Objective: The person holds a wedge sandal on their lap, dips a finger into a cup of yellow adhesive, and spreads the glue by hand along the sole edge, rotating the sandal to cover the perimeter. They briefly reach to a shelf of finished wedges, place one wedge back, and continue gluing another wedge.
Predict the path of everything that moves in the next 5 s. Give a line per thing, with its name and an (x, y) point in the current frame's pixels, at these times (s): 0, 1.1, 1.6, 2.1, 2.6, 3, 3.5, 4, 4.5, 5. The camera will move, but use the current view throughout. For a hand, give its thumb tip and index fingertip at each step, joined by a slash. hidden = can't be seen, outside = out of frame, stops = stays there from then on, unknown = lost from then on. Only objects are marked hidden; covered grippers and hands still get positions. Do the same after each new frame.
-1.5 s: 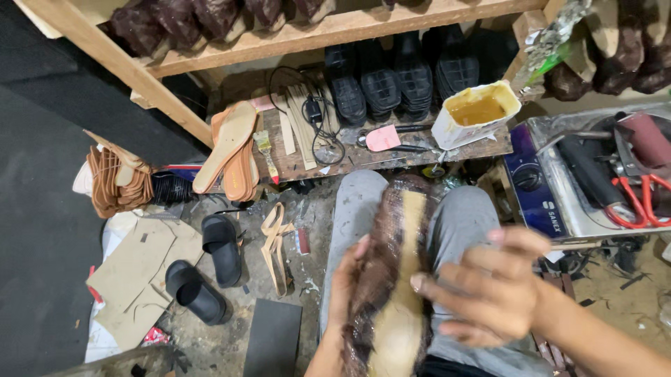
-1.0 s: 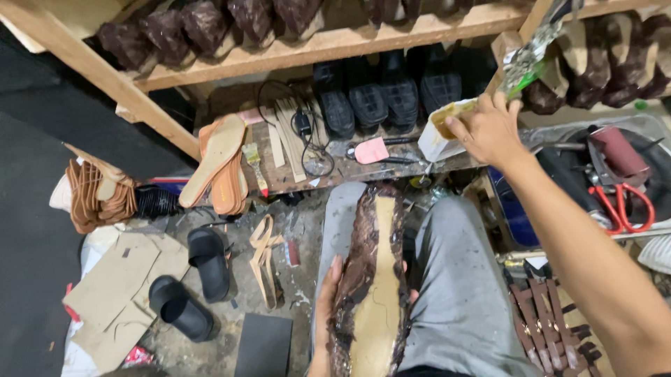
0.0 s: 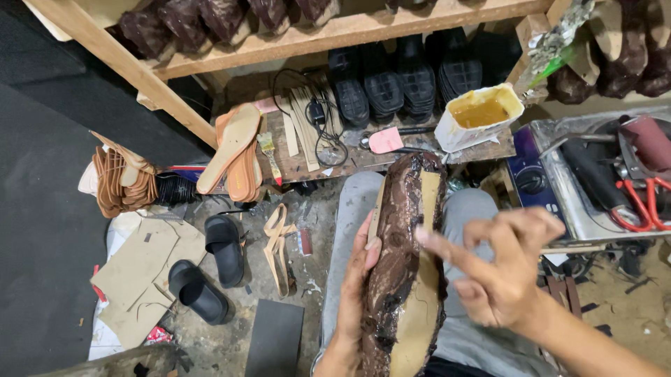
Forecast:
left hand: (374, 243)/(386, 208) (377, 245)/(386, 205) (378, 244)/(381, 203) (359, 234)/(402, 220) (364, 239)/(384, 209) (374, 237)/(381, 204) (381, 249)/(387, 206) (383, 244)/(383, 203) (382, 244)/(377, 208) (373, 249)/(373, 207)
right hand: (449, 287)/(422, 234) (455, 320)/(425, 274) (448, 305)/(426, 270) (467, 217)/(449, 197) (470, 121)/(499, 118) (484, 272)/(431, 241) (454, 292)/(425, 246) (451, 334)/(417, 290) (439, 342)/(413, 302) (444, 314)/(418, 278)

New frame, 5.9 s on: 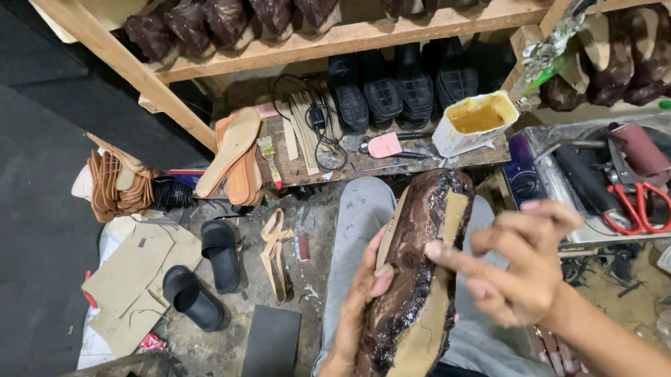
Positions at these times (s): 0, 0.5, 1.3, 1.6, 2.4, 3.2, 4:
brown wedge sandal with tan sole: (417, 274) (400, 270) (398, 260) (392, 246) (404, 268) (413, 266) (410, 250)
left hand: (367, 260)/(392, 227) (371, 251)/(396, 224) (365, 234)/(401, 228) (358, 222)/(400, 216) (368, 249)/(398, 216) (380, 247)/(394, 208) (379, 238)/(379, 195)
right hand: (466, 268)/(438, 234) (467, 241)/(452, 236) (486, 163)/(448, 174) (453, 296)/(406, 267) (453, 219)/(435, 196) (457, 265)/(437, 228) (443, 303)/(421, 271)

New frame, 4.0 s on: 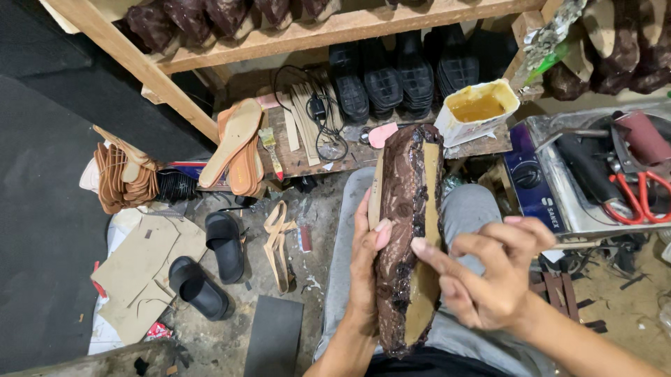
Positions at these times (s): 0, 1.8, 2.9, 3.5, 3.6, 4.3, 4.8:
brown wedge sandal with tan sole: (409, 239) outside outside outside outside hidden hidden
left hand: (377, 226)/(378, 184) (302, 199)/(275, 182) (305, 198)/(271, 183) (320, 217)/(281, 197) (322, 220)/(283, 199) (331, 234)/(299, 214) (325, 239)/(292, 221)
right hand: (440, 290)/(418, 258) outside outside (513, 132)/(587, 87) (508, 152)/(575, 113) (562, 196)/(619, 172) (574, 76)/(645, 26)

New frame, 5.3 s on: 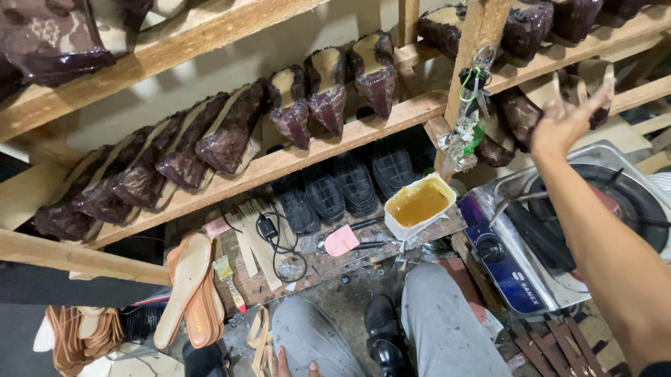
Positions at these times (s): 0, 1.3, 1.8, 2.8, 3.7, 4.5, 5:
brown wedge sandal with tan sole: hidden outside (397, 368) (332, 346) (380, 342) (394, 352) (397, 357)
left hand: (314, 348)/(275, 336) outside/(413, 354) outside/(377, 325) outside/(287, 349) outside outside outside
right hand: (557, 105)/(630, 72) (479, 273)/(427, 246) (453, 374)/(459, 275) (429, 217)/(433, 181) outside/(435, 349) outside outside

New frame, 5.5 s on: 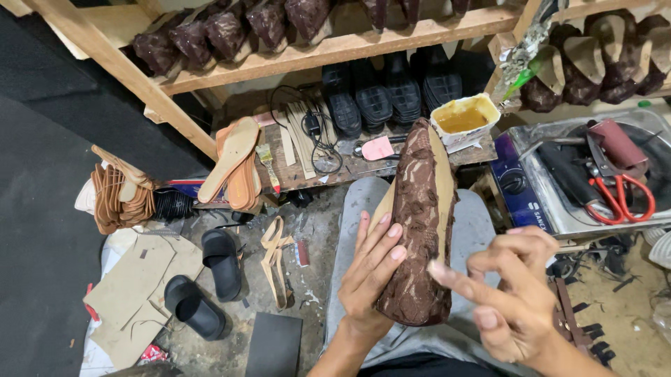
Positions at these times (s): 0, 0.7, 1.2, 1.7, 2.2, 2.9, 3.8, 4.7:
brown wedge sandal with tan sole: (419, 223) (397, 232) (385, 236) (405, 219) (425, 220) (418, 227) (420, 224) (423, 225)
left hand: (414, 271)/(403, 249) (391, 269)/(371, 241) (375, 270)/(359, 242) (394, 253)/(383, 232) (418, 260)/(405, 236) (412, 268)/(399, 242) (412, 259)/(403, 233) (415, 257)/(408, 227)
right hand: (470, 294)/(438, 257) (477, 193)/(459, 188) (459, 125)/(475, 125) (493, 233)/(448, 212) (475, 274)/(448, 234) (473, 295)/(435, 250) (477, 288)/(441, 251) (482, 282)/(443, 246)

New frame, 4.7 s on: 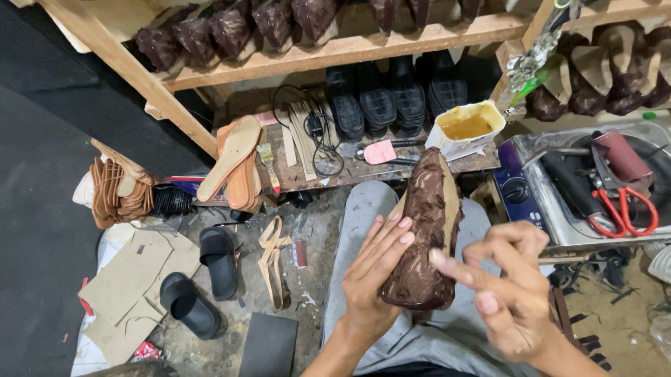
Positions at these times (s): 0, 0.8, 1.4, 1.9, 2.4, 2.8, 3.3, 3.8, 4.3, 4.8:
brown wedge sandal with tan sole: (425, 232) (429, 245) (437, 257) (440, 270) (441, 279) (441, 279) (438, 279) (436, 280) (437, 269) (427, 245)
left hand: (415, 265)/(409, 234) (418, 275)/(413, 235) (420, 281)/(421, 236) (429, 295)/(428, 239) (435, 303)/(434, 244) (431, 305)/(434, 245) (432, 306)/(432, 245) (432, 312)/(434, 251) (426, 297)/(425, 238) (415, 276)/(418, 236)
right hand: (483, 294)/(444, 256) (479, 307)/(446, 267) (482, 306)/(448, 261) (475, 310)/(452, 270) (478, 309)/(454, 267) (482, 305)/(459, 267) (477, 306)/(453, 266) (473, 310)/(450, 275) (481, 312)/(456, 277) (483, 311)/(456, 277)

